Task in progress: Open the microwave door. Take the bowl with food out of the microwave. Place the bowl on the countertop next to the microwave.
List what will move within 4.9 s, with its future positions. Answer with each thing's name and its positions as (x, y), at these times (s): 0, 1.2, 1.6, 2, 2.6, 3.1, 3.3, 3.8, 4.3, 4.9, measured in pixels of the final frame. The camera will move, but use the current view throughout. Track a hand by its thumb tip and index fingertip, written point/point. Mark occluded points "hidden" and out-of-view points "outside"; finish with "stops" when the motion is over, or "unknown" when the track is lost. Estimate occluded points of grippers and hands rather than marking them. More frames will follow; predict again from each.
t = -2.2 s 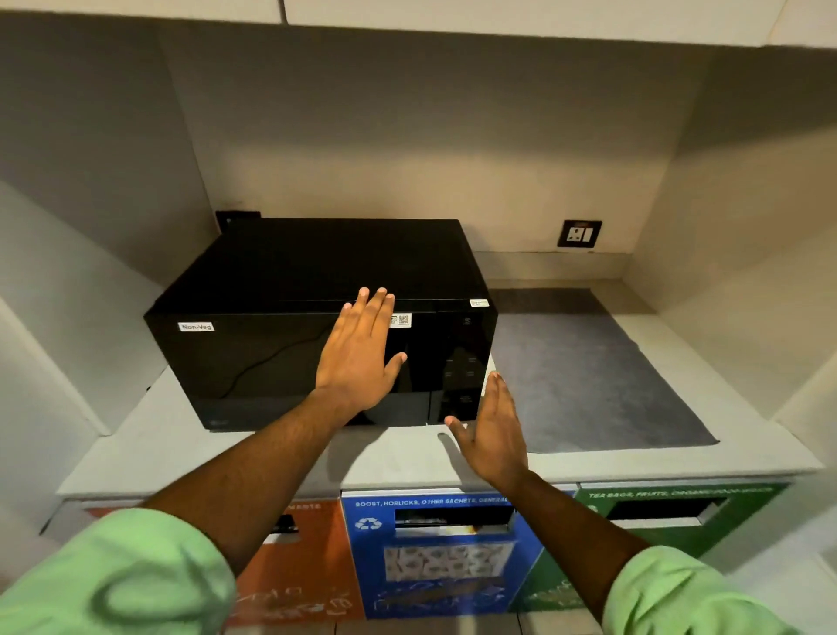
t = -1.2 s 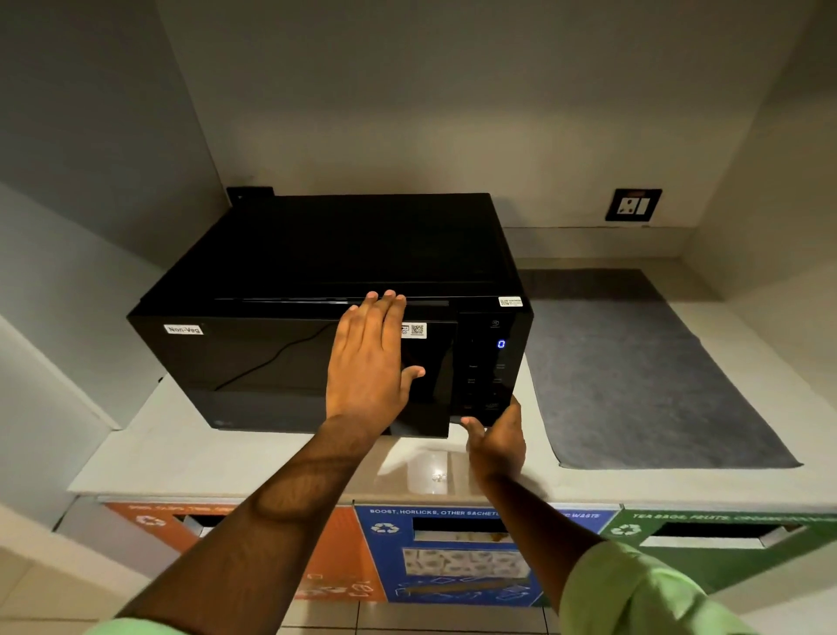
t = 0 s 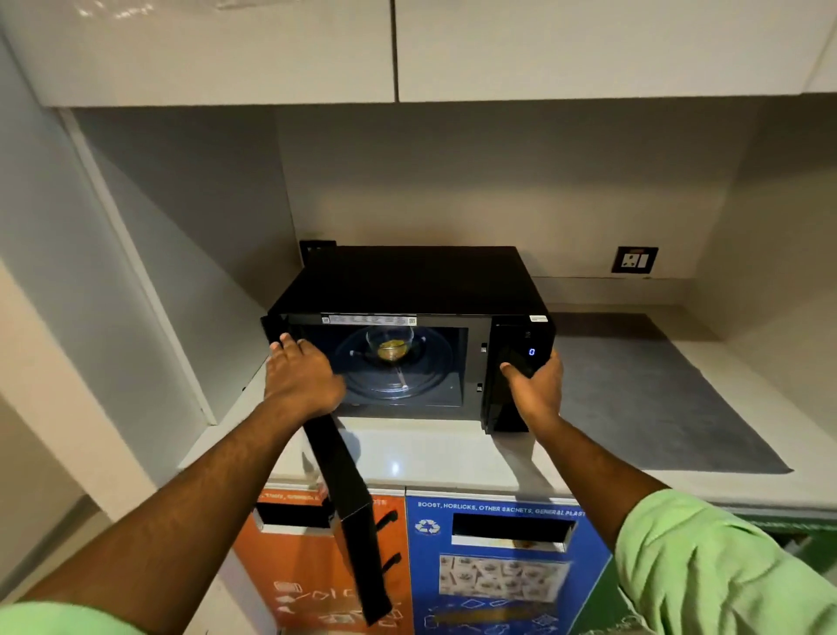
black microwave door: (327, 458) (231, 438) stops
small glass bowl of yellow food: (391, 346) (391, 346) (391, 346) (391, 346) (391, 348) (393, 360) (397, 371) (410, 401) (486, 422) (619, 422)
left hand: (336, 374)/(297, 341) (379, 379)/(354, 366) (368, 349)/(362, 343) (367, 335)/(366, 334) (369, 331)/(380, 326) (371, 347)/(381, 339) (375, 361)/(384, 349) (380, 387)/(393, 375) (452, 400)/(465, 390) (586, 393)/(593, 389)
right hand: (503, 364)/(545, 345) (419, 375)/(424, 390) (408, 341)/(415, 341) (415, 332)/(418, 329) (407, 329)/(400, 326) (413, 341)/(402, 337) (416, 354)/(406, 345) (436, 381)/(424, 371) (510, 401)/(496, 385) (643, 399)/(624, 388)

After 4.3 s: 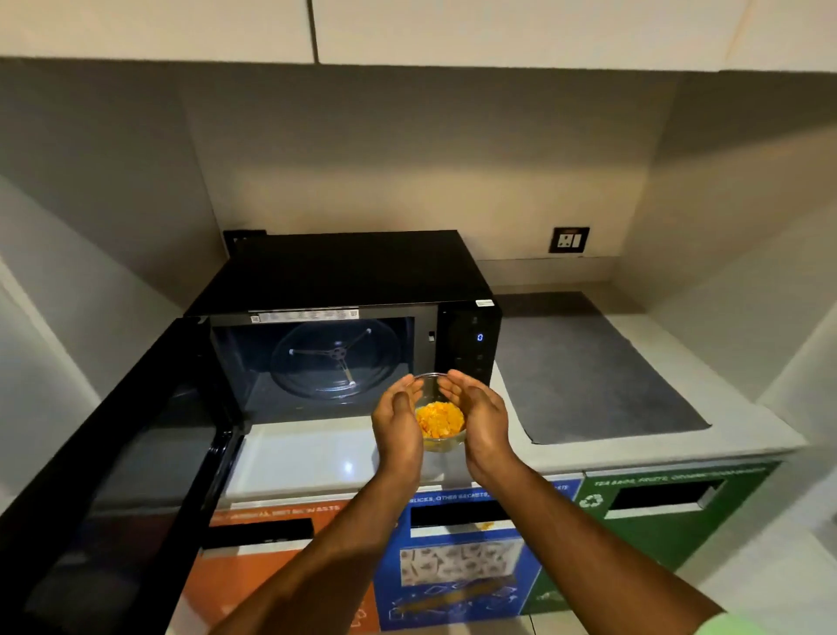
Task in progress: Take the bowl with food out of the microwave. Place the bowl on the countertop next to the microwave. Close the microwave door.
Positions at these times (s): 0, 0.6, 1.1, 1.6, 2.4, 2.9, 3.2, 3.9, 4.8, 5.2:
black microwave door: (135, 482) (135, 482) (135, 482) (135, 482) (135, 482) (135, 482) (135, 482) (162, 463) (249, 460) (314, 412)
small glass bowl of yellow food: (439, 414) (567, 399) (593, 387) (588, 377) stops
left hand: (403, 395)/(416, 382) (535, 374)/(542, 369) (574, 370)/(577, 371) (570, 357)/(576, 356) (575, 380)/(565, 379) (543, 400)/(528, 393) (458, 389)/(463, 383) (170, 382)/(145, 374) (215, 381)/(206, 386) (326, 330)/(310, 301)
right hand: (463, 390)/(448, 374) (587, 375)/(569, 365) (607, 375)/(599, 366) (602, 365)/(593, 359) (628, 388)/(622, 392) (576, 402)/(569, 407) (521, 358)/(518, 358) (454, 316)/(451, 288) stops

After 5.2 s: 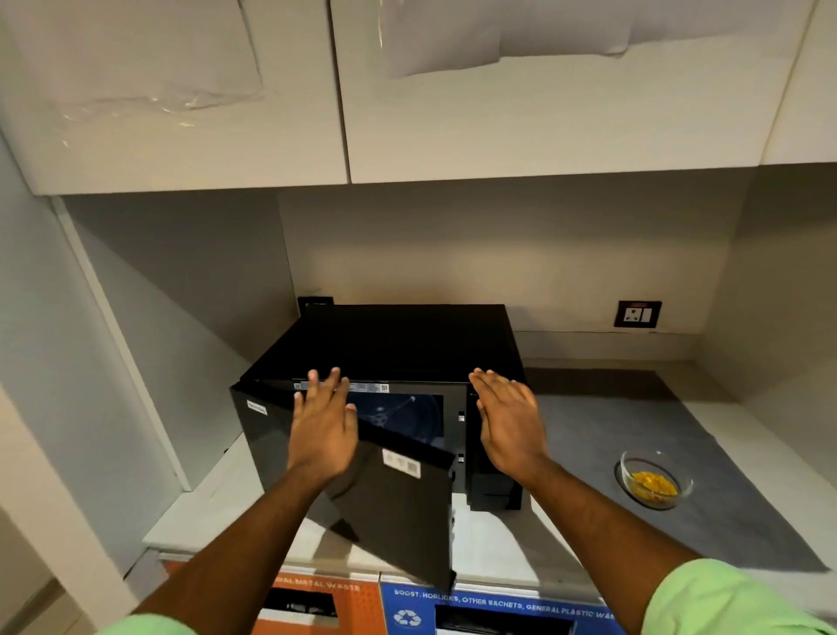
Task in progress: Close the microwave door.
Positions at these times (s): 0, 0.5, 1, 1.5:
black microwave door: (343, 481) (360, 450) stops
left hand: (350, 405)/(342, 375) (387, 389)/(384, 364) (389, 386)/(384, 361) (394, 396)/(391, 366)
right hand: (484, 403)/(475, 373) (477, 396)/(475, 371) (469, 393)/(474, 375) (467, 399)/(476, 369)

